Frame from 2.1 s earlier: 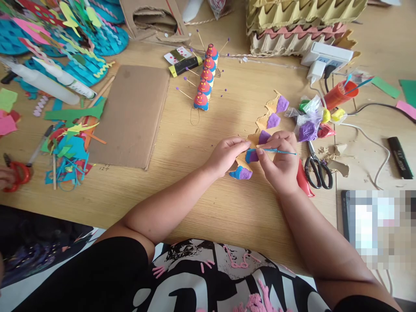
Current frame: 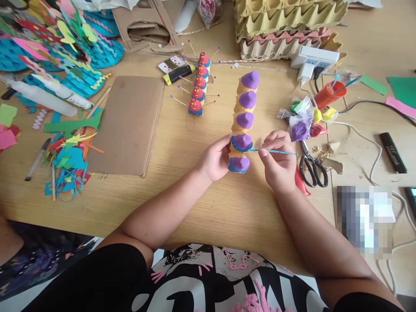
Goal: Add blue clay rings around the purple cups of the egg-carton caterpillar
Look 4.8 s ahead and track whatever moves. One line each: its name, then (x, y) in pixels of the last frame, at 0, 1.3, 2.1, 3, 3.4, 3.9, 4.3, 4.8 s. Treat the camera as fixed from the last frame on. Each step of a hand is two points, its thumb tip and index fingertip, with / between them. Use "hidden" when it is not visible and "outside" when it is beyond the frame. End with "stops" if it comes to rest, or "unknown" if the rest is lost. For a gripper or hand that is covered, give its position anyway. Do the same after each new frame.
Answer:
left hand: (237, 128)/(239, 137) (232, 136)/(241, 138) stops
right hand: (258, 150)/(259, 150) (251, 154)/(254, 155) (253, 154)/(257, 155) (256, 153)/(257, 154) stops

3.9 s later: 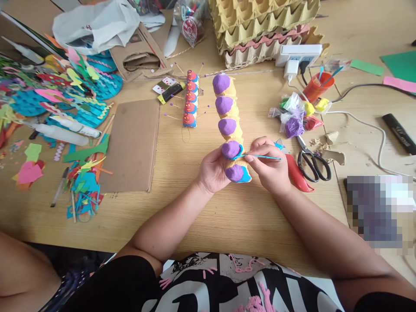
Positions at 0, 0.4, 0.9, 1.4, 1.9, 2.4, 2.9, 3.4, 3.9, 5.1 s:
thin blue sculpting tool: (259, 157) (262, 158) (261, 157) (262, 156) (263, 155) (263, 155) (262, 154) (265, 153) stops
right hand: (243, 156)/(246, 160) (243, 156)/(250, 160) (244, 157)/(248, 160) (245, 155)/(250, 159) (246, 155)/(251, 157) (247, 154)/(251, 157) (249, 155)/(252, 156) (248, 153)/(253, 154) (252, 153)/(255, 153) (252, 151)/(255, 152)

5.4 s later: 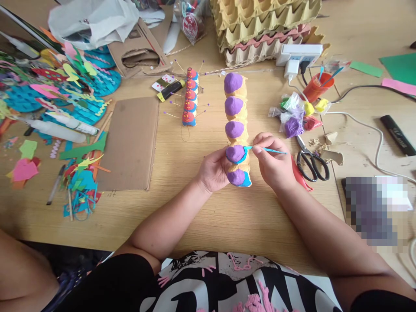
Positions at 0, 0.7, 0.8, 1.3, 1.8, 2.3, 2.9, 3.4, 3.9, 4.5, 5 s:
yellow egg-carton strip with purple cups: (236, 130) (238, 131) (238, 131) (236, 129) (234, 129) (234, 128) (235, 128) (236, 127) (243, 126) stops
left hand: (230, 147)/(233, 150) (230, 148)/(236, 150) (230, 148)/(237, 149) (229, 147)/(237, 146) (230, 145)/(235, 145) (229, 145)/(235, 144) (228, 146)/(234, 145) (227, 141)/(235, 142) (231, 140)/(238, 148) (234, 141)/(235, 150) (231, 137)/(236, 149)
right hand: (252, 149)/(256, 151) (254, 146)/(259, 153) (253, 147)/(257, 153) (256, 147)/(259, 153) (254, 149)/(258, 154) (253, 148)/(258, 155) (251, 149)/(258, 154) (261, 132)/(256, 141) (249, 145)/(244, 151) stops

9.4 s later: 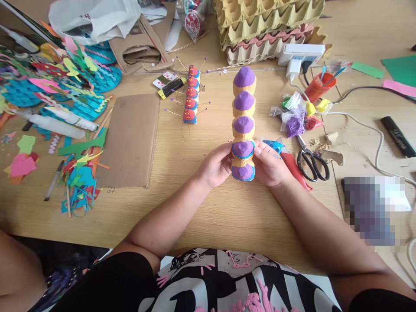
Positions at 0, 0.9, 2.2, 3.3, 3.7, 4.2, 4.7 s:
left hand: (235, 139)/(240, 147) (235, 137)/(237, 149) (241, 143)/(239, 153) (240, 150)/(242, 156) (240, 150)/(240, 156) (239, 148)/(240, 155) (239, 140)/(236, 154)

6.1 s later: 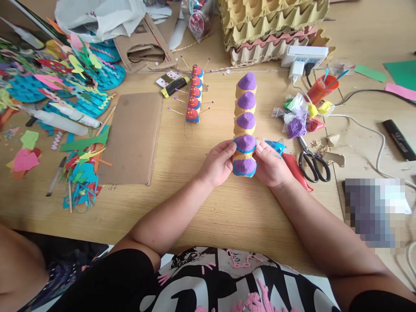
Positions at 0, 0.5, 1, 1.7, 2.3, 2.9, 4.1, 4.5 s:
right hand: (256, 144)/(249, 148) (259, 143)/(252, 149) (259, 144)/(251, 148) (259, 144)/(253, 148) (258, 144)/(250, 147) (258, 144)/(251, 148) (252, 153)/(248, 150) (253, 152)/(249, 148)

